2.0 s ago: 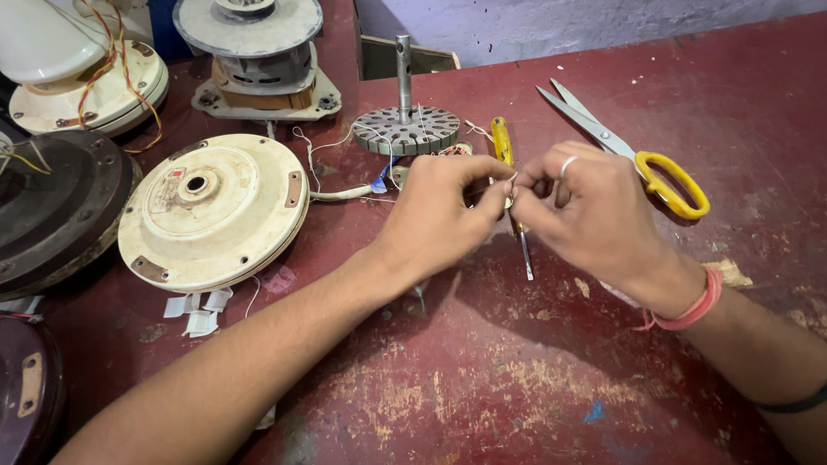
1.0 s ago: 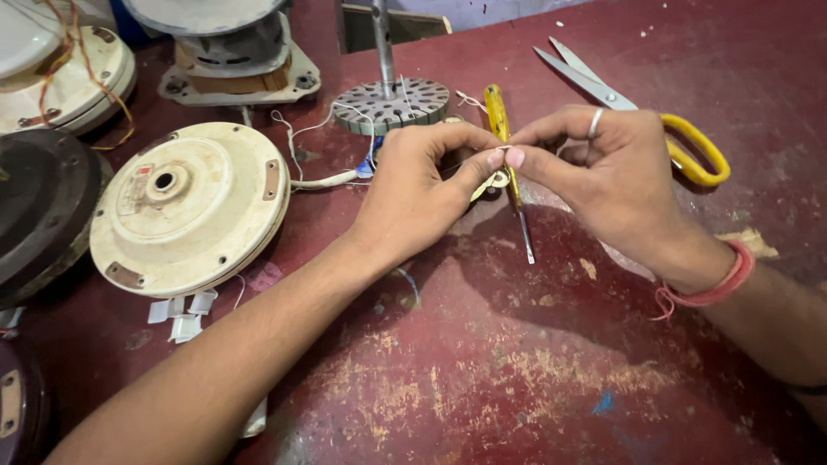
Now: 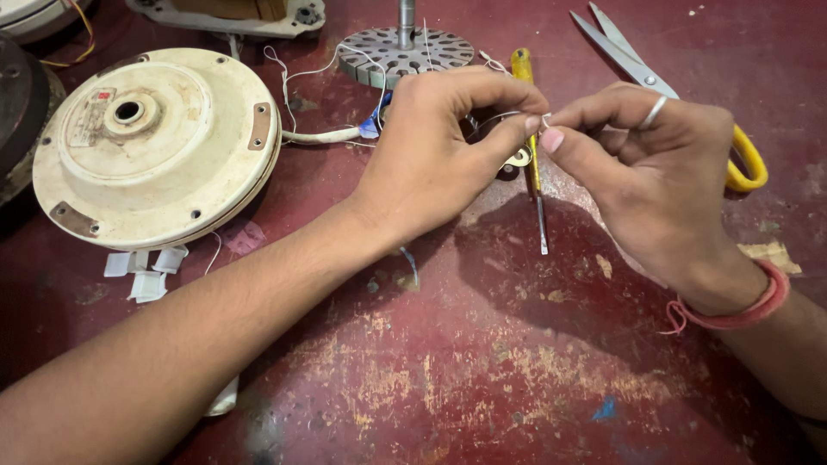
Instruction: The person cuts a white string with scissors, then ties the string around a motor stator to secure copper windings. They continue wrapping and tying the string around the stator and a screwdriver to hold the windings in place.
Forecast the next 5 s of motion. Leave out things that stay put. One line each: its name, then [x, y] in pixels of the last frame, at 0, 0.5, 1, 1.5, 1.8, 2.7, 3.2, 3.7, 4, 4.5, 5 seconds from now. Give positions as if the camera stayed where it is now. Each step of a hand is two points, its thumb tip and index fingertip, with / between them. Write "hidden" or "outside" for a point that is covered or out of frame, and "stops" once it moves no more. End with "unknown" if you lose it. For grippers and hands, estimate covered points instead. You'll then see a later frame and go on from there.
white string: [544, 120] [544, 131] [542, 121] [543, 121] [545, 119] [547, 118] [534, 141] [531, 170] [529, 182] [525, 185] [518, 168]
left hand: [532, 119]/[538, 103] [531, 131]/[526, 122] [536, 116]/[540, 133] [540, 121]/[543, 136] [529, 109]/[525, 125] [538, 108]/[538, 110] [519, 93]/[496, 137] [533, 31]/[498, 131] [527, 49]/[489, 136] [537, 39]/[495, 135] [501, 37]/[472, 111]
right hand: [553, 131]/[555, 120] [556, 122]/[557, 116] [561, 115]/[559, 110] [557, 122]/[557, 117] [572, 112]/[570, 117] [542, 134]/[531, 106] [563, 147]/[548, 154] [560, 179]/[542, 186] [559, 195]/[547, 204] [560, 203]/[558, 219] [540, 179]/[524, 181]

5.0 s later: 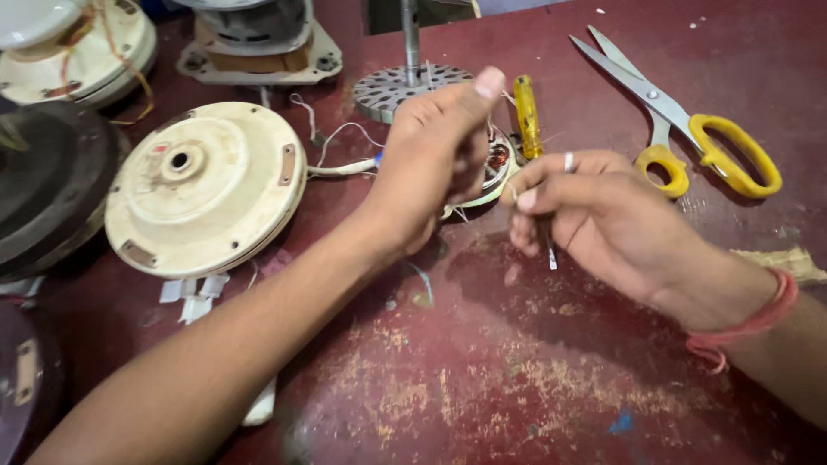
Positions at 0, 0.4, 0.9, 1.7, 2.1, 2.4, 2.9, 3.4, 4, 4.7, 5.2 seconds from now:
white string: [512, 190] [506, 148] [627, 72] [572, 162] [489, 269] [477, 266] [500, 223] [495, 228] [473, 254] [469, 244] [476, 234]
left hand: [484, 79]/[465, 142] [468, 70]/[457, 115] outside/[344, 345] [559, 195]/[419, 229] [528, 127]/[532, 93] [537, 146]/[539, 117] [527, 130]/[532, 135] [519, 135]/[528, 130] [445, 103]/[453, 105] [473, 167]/[486, 146] [482, 166]/[490, 146]
right hand: [536, 198]/[521, 201] [549, 173]/[532, 165] outside outside [594, 122]/[589, 101] [558, 148]/[578, 124] [549, 153]/[548, 126] [554, 159]/[560, 149] [539, 188]/[544, 179] [511, 194]/[516, 181] [503, 201]/[507, 185]

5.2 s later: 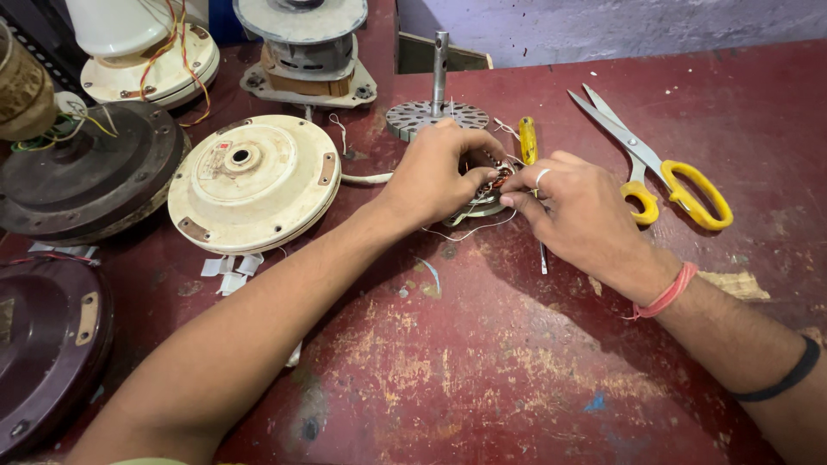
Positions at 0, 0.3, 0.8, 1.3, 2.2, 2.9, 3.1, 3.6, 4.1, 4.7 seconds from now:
white string: [481, 227] [497, 221] [538, 166] [543, 162] [549, 209] [512, 180] [509, 176] [503, 175] [516, 178] [555, 171]
left hand: [489, 172]/[497, 156] [458, 146]/[466, 137] [453, 130]/[461, 115] [457, 130]/[465, 113] [459, 129]/[466, 114] [470, 126]/[477, 112] [467, 129]/[477, 112] [467, 130]/[477, 114] [470, 130]/[477, 113] [454, 108]/[458, 98]
right hand: [505, 200]/[509, 188] [542, 214]/[552, 217] [600, 172]/[565, 154] [626, 173]/[585, 163] [607, 209]/[589, 214] [513, 214]/[525, 191] [490, 213]/[509, 200] [501, 202]/[517, 208] [538, 185]/[536, 195] [660, 153]/[670, 184]

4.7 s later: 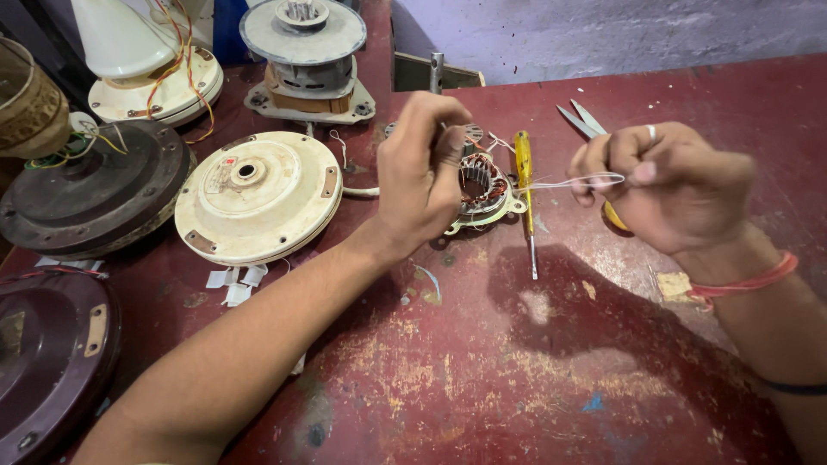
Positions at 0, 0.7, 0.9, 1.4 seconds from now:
white string: [549, 185] [497, 187] [529, 186] [553, 170]
left hand: [455, 128]/[458, 119] [443, 124]/[441, 124] [425, 107]/[424, 112] [401, 59]/[390, 67]
right hand: [646, 168]/[655, 196] [514, 199]/[507, 172] [549, 176]/[546, 177] [651, 162]/[628, 118]

